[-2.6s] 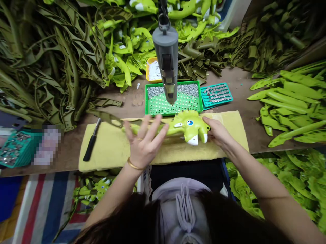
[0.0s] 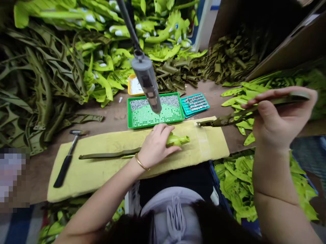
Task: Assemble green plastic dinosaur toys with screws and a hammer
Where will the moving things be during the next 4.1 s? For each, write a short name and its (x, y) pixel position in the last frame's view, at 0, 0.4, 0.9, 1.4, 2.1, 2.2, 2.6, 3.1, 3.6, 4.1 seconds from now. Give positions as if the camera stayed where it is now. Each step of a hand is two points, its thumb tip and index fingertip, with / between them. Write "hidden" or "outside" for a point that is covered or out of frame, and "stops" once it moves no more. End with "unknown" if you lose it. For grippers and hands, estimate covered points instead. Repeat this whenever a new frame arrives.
green dinosaur head toy body: (168, 140) (171, 144) (169, 142) (167, 140) (171, 128) (172, 128) (170, 130) (170, 136) (168, 139) (167, 145)
long olive wing-shaped strip: (250, 113) (241, 135) (226, 112) (221, 114) (212, 94) (212, 94) (212, 92) (220, 94) (228, 95) (204, 105)
short olive grip cover: hidden hidden hidden hidden (222, 117) (197, 131) (186, 126) (186, 132) (186, 133) (182, 129)
left hand: (179, 147)/(174, 133) (181, 152)/(174, 139) (181, 149)/(173, 136) (173, 145)/(172, 137) (177, 131)/(175, 125) (178, 132)/(175, 125) (176, 131)/(174, 127) (177, 140)/(176, 131) (182, 146)/(174, 137) (181, 137)/(181, 128)
right hand: (256, 107)/(275, 97) (197, 137)/(193, 127) (191, 137)/(185, 134) (189, 90)/(186, 88) (214, 120)/(215, 114) (195, 133)/(196, 127) (181, 130)/(189, 123) (178, 138)/(182, 124) (175, 139)/(176, 136) (211, 114)/(206, 115)

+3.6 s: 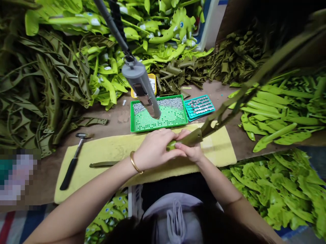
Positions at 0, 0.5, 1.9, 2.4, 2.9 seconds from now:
green dinosaur head toy body: (171, 145) (170, 150) (163, 143) (162, 141) (161, 140)
long olive wing-shaped strip: (239, 98) (210, 108) (208, 116) (209, 115) (212, 115)
short olive grip cover: (191, 139) (186, 133) (196, 128) stops
left hand: (185, 153)/(177, 142) (185, 141)/(185, 132) (196, 133)/(197, 119) (198, 132)/(200, 118) (198, 131)/(202, 118)
right hand: (178, 146)/(179, 141) (218, 118)/(213, 118) (213, 118)/(210, 113) (214, 118)/(211, 110) (217, 116)/(215, 111)

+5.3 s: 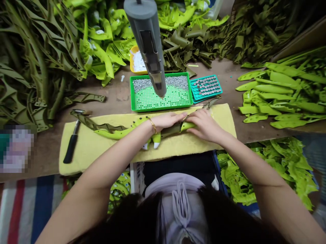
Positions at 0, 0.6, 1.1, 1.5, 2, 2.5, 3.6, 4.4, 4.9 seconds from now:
green dinosaur head toy body: (145, 129) (149, 128) (151, 127) (152, 127) (149, 128) (148, 128) (154, 130) (132, 128) (131, 125)
long olive wing-shaped strip: (203, 108) (205, 107) (213, 100) (215, 100) (212, 104) (211, 105) (211, 100) (186, 117) (178, 115)
short olive grip cover: (172, 129) (171, 132) (178, 122) (178, 122) (178, 123) (173, 130) (176, 128) hidden hidden
lime green curved shell half: (188, 125) (188, 125) (197, 116) (198, 117) (197, 119) hidden (201, 113) (184, 125) (179, 121)
gray electric screwdriver: (149, 46) (149, 46) (149, 46) (149, 46) (149, 46) (149, 46) (149, 46) (187, 60) (191, 76)
left hand: (189, 116)/(185, 127) (186, 131)/(184, 127) (190, 130)/(189, 122) (190, 130)/(191, 123) (189, 132)/(186, 125) (211, 123)/(201, 115) (198, 122)/(188, 123) (173, 133)/(174, 122) (171, 128)/(172, 121)
right hand: (187, 130)/(184, 122) (185, 130)/(182, 124) (190, 122)/(188, 119) (191, 122)/(190, 119) (191, 123)/(190, 123) (208, 112)/(208, 122) (191, 122)/(189, 130) (162, 77)/(167, 73) (170, 83)/(175, 82)

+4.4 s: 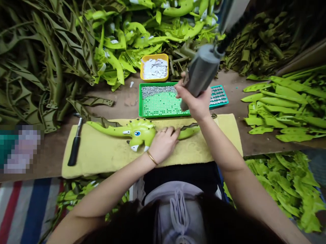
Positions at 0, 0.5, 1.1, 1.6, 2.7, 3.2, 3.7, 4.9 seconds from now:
long olive wing-shaped strip: (193, 125) (185, 123) (191, 120) (189, 121) (189, 121) (187, 121) (183, 123) hidden
lime green curved shell half: (190, 133) (185, 129) (188, 126) (187, 128) (183, 129) (182, 129) stops
gray electric screwdriver: (200, 75) (203, 89) (237, 119) (225, 118) (212, 126) hidden hidden (198, 110)
left hand: (178, 140)/(180, 130) (177, 136)/(178, 129) (177, 136)/(178, 129) (177, 135)/(179, 129) (175, 135)/(174, 128) stops
right hand: (176, 89)/(179, 84) (181, 94)/(185, 92) (212, 121)/(220, 111) (201, 119)/(208, 108) (192, 125)/(200, 107) unknown

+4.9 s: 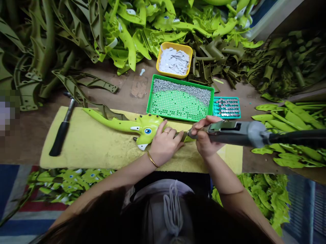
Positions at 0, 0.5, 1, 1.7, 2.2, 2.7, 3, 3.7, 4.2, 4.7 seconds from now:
green dinosaur head toy body: (147, 130) (147, 129) (147, 130) (149, 131) (151, 133) (153, 133) (153, 133) (169, 138) (171, 137) (173, 135)
long olive wing-shaped strip: hidden (219, 131) hidden hidden (216, 166) (223, 161) (233, 169) (245, 162) (230, 149) (218, 139)
short olive grip cover: hidden (175, 139) (176, 139) (173, 141) (177, 144) (178, 144) (179, 144) (192, 146) (194, 145) (193, 141)
lime green curved shell half: (190, 138) (195, 142) (190, 150) (188, 162) (186, 171) (192, 167) (200, 174) hidden hidden (213, 146)
gray electric screwdriver: (232, 133) (228, 106) (256, 110) (207, 144) (226, 102) (217, 102) (214, 102) (245, 127) (252, 118) (225, 103)
left hand: (183, 142)/(183, 134) (162, 144)/(162, 141) (155, 144)/(154, 140) (162, 144)/(161, 141) (147, 149)/(139, 139) (151, 142)/(144, 136) (152, 142)/(145, 138) (168, 150)/(161, 144) (169, 149)/(162, 143) (171, 147)/(164, 142)
right hand: (199, 136)/(209, 120) (204, 102)/(214, 94) (219, 111)/(225, 96) (171, 152)/(179, 131) (205, 96)/(212, 90) (195, 99)/(201, 94) (194, 100)/(199, 96) (207, 129)/(217, 110) (210, 119)/(220, 103) (202, 102)/(209, 92)

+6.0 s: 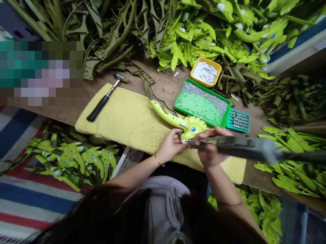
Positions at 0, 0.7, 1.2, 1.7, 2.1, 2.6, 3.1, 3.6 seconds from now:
green dinosaur head toy body: (192, 128) (192, 130) (189, 129) (186, 129) (193, 130) (193, 130) (182, 126) (196, 134)
long olive wing-shaped strip: hidden (243, 134) (240, 136) (240, 133) (239, 131) (243, 132) (235, 132) (239, 136)
lime green curved shell half: hidden (241, 138) (235, 142) (229, 139) (238, 136) (239, 136) (231, 137) (236, 141)
gray electric screwdriver: (238, 147) (242, 109) (243, 120) (225, 125) (236, 98) (258, 102) (213, 107) (235, 91)
left hand: (191, 145)/(183, 133) (189, 145)/(185, 135) (188, 143)/(185, 135) (188, 145)/(184, 137) (190, 145)/(186, 139) (174, 128)/(164, 123) (170, 115)/(163, 114) (173, 120)/(166, 117)
right hand: (210, 145)/(216, 127) (226, 102)/(231, 100) (210, 122)/(221, 106) (202, 123)/(209, 110) (220, 92)/(223, 91) (229, 99)/(236, 91) (185, 111)/(194, 97) (215, 87)/(222, 83)

